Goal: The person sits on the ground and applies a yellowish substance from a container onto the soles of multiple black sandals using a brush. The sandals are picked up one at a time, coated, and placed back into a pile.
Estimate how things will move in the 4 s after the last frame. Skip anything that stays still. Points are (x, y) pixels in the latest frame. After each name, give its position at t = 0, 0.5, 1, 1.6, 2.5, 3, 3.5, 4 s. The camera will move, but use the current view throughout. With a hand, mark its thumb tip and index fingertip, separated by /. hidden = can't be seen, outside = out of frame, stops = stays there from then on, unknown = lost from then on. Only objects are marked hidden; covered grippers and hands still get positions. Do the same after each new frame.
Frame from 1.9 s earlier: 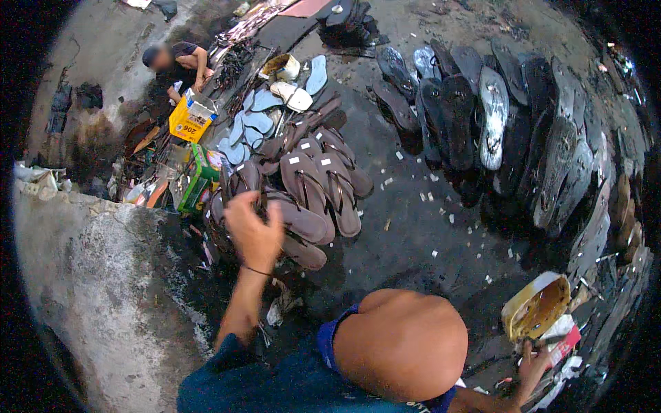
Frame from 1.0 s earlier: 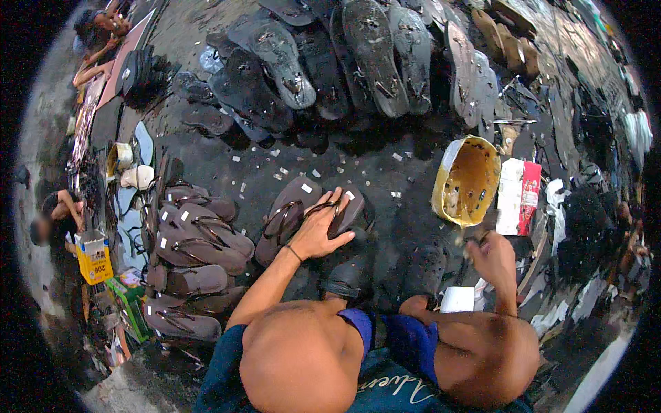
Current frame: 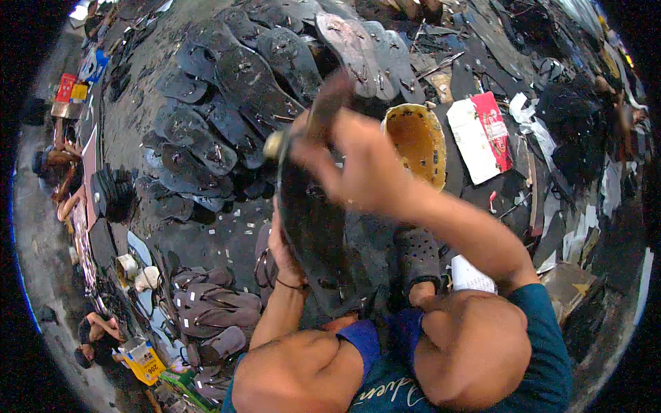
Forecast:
wooden-handled glue brush: (310, 122) (417, 143) (452, 191) (318, 271) (305, 213) (400, 190) (447, 144) (436, 127)
dark flip-flop sandal: (313, 227) (285, 271) (280, 242) (247, 182) (307, 174) (290, 59) (313, 59) (313, 59)
dark flip-flop sandal: (264, 271) (264, 271) (264, 271) (264, 271) (264, 271) (268, 261) (271, 254) (289, 248)
left hand: (268, 207)/(299, 182) (260, 259)/(277, 245) (265, 259)/(286, 246) (228, 191)/(263, 180) (283, 199)/(298, 188) (278, 79)/(281, 72) (285, 273)/(269, 260) (302, 267)/(293, 249)
right hand: (307, 152)/(303, 133) (392, 158)/(396, 145) (439, 211)/(436, 200) (320, 283)/(289, 267) (313, 238)/(275, 220) (380, 204)/(380, 188) (427, 151)/(433, 142) (437, 122)/(416, 121)

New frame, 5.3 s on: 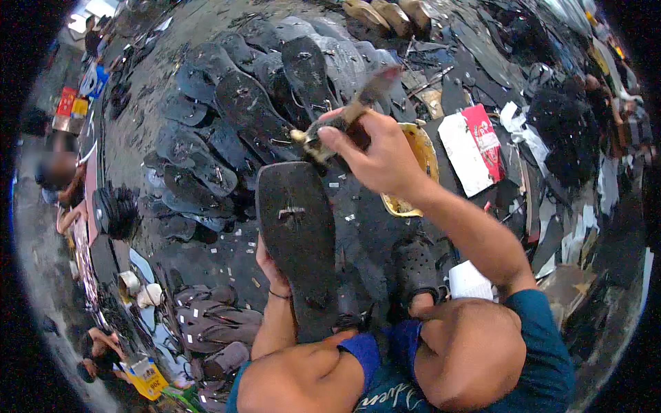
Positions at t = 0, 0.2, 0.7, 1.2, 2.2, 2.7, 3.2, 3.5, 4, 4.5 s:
wooden-handled glue brush: (346, 116) (338, 136) (409, 154) (376, 188) (317, 329) (318, 254) (366, 219) (435, 149) (452, 166) (421, 165)
dark flip-flop sandal: (299, 243) (286, 246) (276, 273) (272, 205) (268, 191) (289, 184) (155, 111) (180, 98) stops
dark flip-flop sandal: hidden hidden hidden hidden hidden hidden hidden hidden (219, 319) (305, 253)
left hand: (268, 224)/(296, 200) (246, 234)/(271, 201) (258, 300)/(276, 288) (258, 228)/(282, 214) (249, 199)/(279, 185) (273, 204)/(293, 190) (158, 139)/(160, 130) (262, 253)/(261, 241) (219, 323)/(219, 320) (321, 241)/(304, 221)
right hand: (314, 149)/(310, 129) (319, 165)/(312, 146) (405, 159)/(406, 149) (359, 213)/(356, 194) (318, 305)/(287, 301) (312, 244)/(288, 239) (352, 237)/(348, 223) (426, 155)/(431, 144) (444, 182)/(445, 172) (401, 186)/(399, 173)

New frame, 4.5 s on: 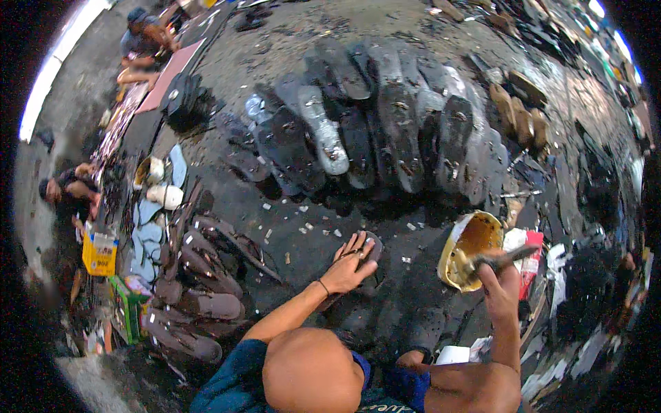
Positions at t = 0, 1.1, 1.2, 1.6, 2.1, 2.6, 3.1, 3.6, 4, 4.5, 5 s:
wooden-handled glue brush: (501, 260) (444, 229) (402, 293) (503, 256) (445, 248) (450, 258) (376, 347) (408, 294) (485, 261) (500, 276) (490, 312)
dark flip-flop sandal: (353, 266) (367, 248) (356, 234) (350, 280) (387, 213) (380, 200) (394, 208) (313, 83) (348, 72) stops
dark flip-flop sandal: hidden hidden hidden hidden hidden hidden hidden hidden hidden (235, 250) (359, 254)
left hand: (374, 266)/(370, 241) (346, 217)/(390, 210) (337, 204)/(368, 196) (332, 280)/(349, 284) (372, 207)/(400, 213) (361, 200)/(395, 204) (377, 194)/(406, 204) (295, 89)/(313, 82) (315, 167)/(325, 160) (267, 270)/(247, 262) (349, 284)/(345, 271)
right hand: (481, 266)/(482, 256) (426, 234)/(432, 215) (388, 299)/(387, 283) (494, 250)/(499, 245) (420, 263)/(424, 245) (423, 262)/(435, 237) (379, 334)/(365, 320) (395, 311)/(396, 294) (470, 260)/(473, 252) (486, 283)/(492, 278) (479, 315)/(478, 310)

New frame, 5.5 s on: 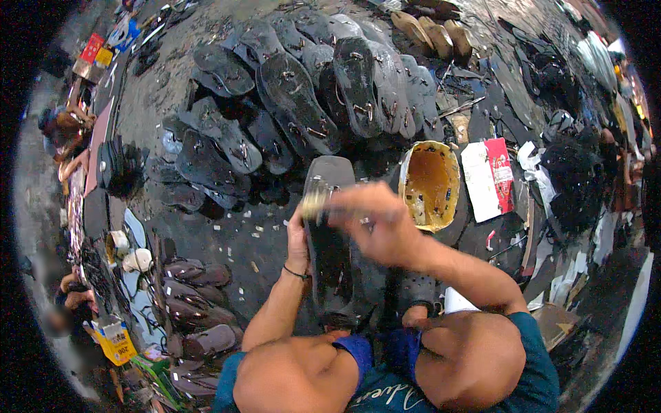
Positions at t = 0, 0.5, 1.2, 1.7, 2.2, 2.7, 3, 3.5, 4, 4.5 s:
wooden-handled glue brush: (349, 212) (344, 273) (434, 177) (445, 211) (355, 269) (342, 334) (357, 300) (466, 181) (478, 206) (447, 209)
dark flip-flop sandal: (333, 235) (308, 229) (297, 270) (305, 211) (289, 177) (323, 188) (274, 167) (260, 106) stops
dark flip-flop sandal: hidden hidden hidden hidden hidden hidden hidden hidden (196, 277) (298, 244)
left hand: (301, 207)/(322, 194) (274, 215)/(305, 199) (259, 264)/(282, 254) (278, 216)/(305, 207) (268, 191)/(297, 183) (300, 180)/(328, 177) (249, 173)/(270, 159) (270, 248)/(269, 240) (210, 275)/(206, 278) (313, 246)/(304, 224)
right hand: (344, 220)/(330, 202) (344, 260)/(334, 250) (433, 177)/(439, 170) (420, 228)/(419, 210) (354, 268)/(336, 242) (345, 312)/(320, 305) (362, 302)/(339, 291) (455, 182)/(459, 173) (468, 217)/(471, 212) (421, 233)/(423, 214)

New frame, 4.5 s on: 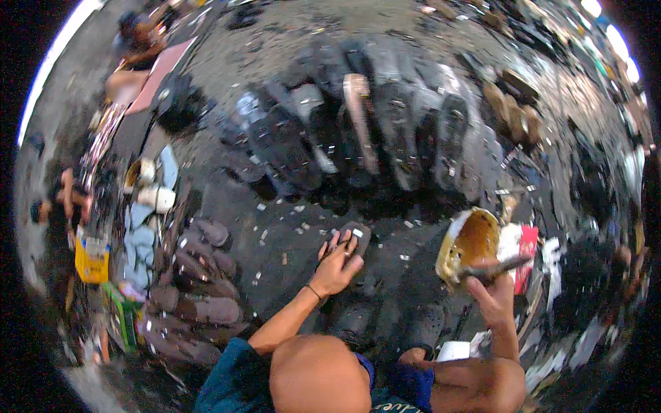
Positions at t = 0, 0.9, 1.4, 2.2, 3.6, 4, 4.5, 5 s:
wooden-handled glue brush: (492, 269) (461, 194) (401, 297) (483, 258) (400, 297) (480, 258) (504, 259) (502, 276)
dark flip-flop sandal: (343, 253) (394, 262) (342, 224) (373, 220) (407, 160) (360, 58) stops
left hand: (357, 261)/(355, 238) (373, 237)/(407, 234) (318, 203)/(341, 195) (361, 222)/(380, 225) (389, 153)/(419, 156) (336, 98)/(354, 97) (234, 221)/(226, 218) (226, 225)/(223, 221)
right hand: (466, 282)/(471, 268) (449, 209)/(454, 196) (390, 308)/(391, 293) (464, 269)/(466, 253) (400, 306)/(397, 290) (466, 259)/(467, 255) (492, 266)/(496, 265) (489, 282)/(492, 278)

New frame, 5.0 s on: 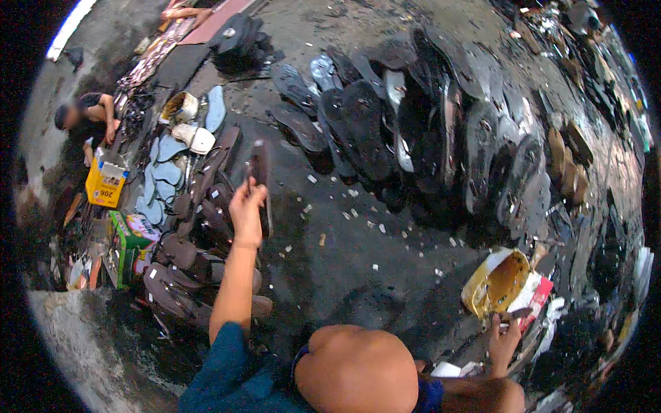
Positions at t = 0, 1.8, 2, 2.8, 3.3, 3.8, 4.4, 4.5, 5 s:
wooden-handled glue brush: (511, 316) (505, 240) (519, 253) (500, 313) (500, 249) (440, 341) (438, 329) (475, 305) (503, 310)
dark flip-flop sandal: (261, 188) (438, 294) (437, 281) (373, 277) (455, 246) (457, 223) (479, 182) (499, 160) (527, 118)
left hand: (261, 189)/(258, 184) (427, 244)/(447, 245) (430, 241)/(446, 240) (337, 266)/(361, 276) (425, 222)/(450, 240) (433, 209)/(455, 224) (455, 162)/(480, 171) (480, 148)/(494, 157) (508, 127)/(505, 114)
right hand: (498, 317)/(502, 314) (489, 256)/(500, 243) (512, 255)/(517, 244) (489, 325)/(495, 326) (485, 253)/(491, 240) (440, 324)/(444, 312) (432, 334)/(433, 316) (455, 307)/(468, 294) (492, 304)/(500, 297)

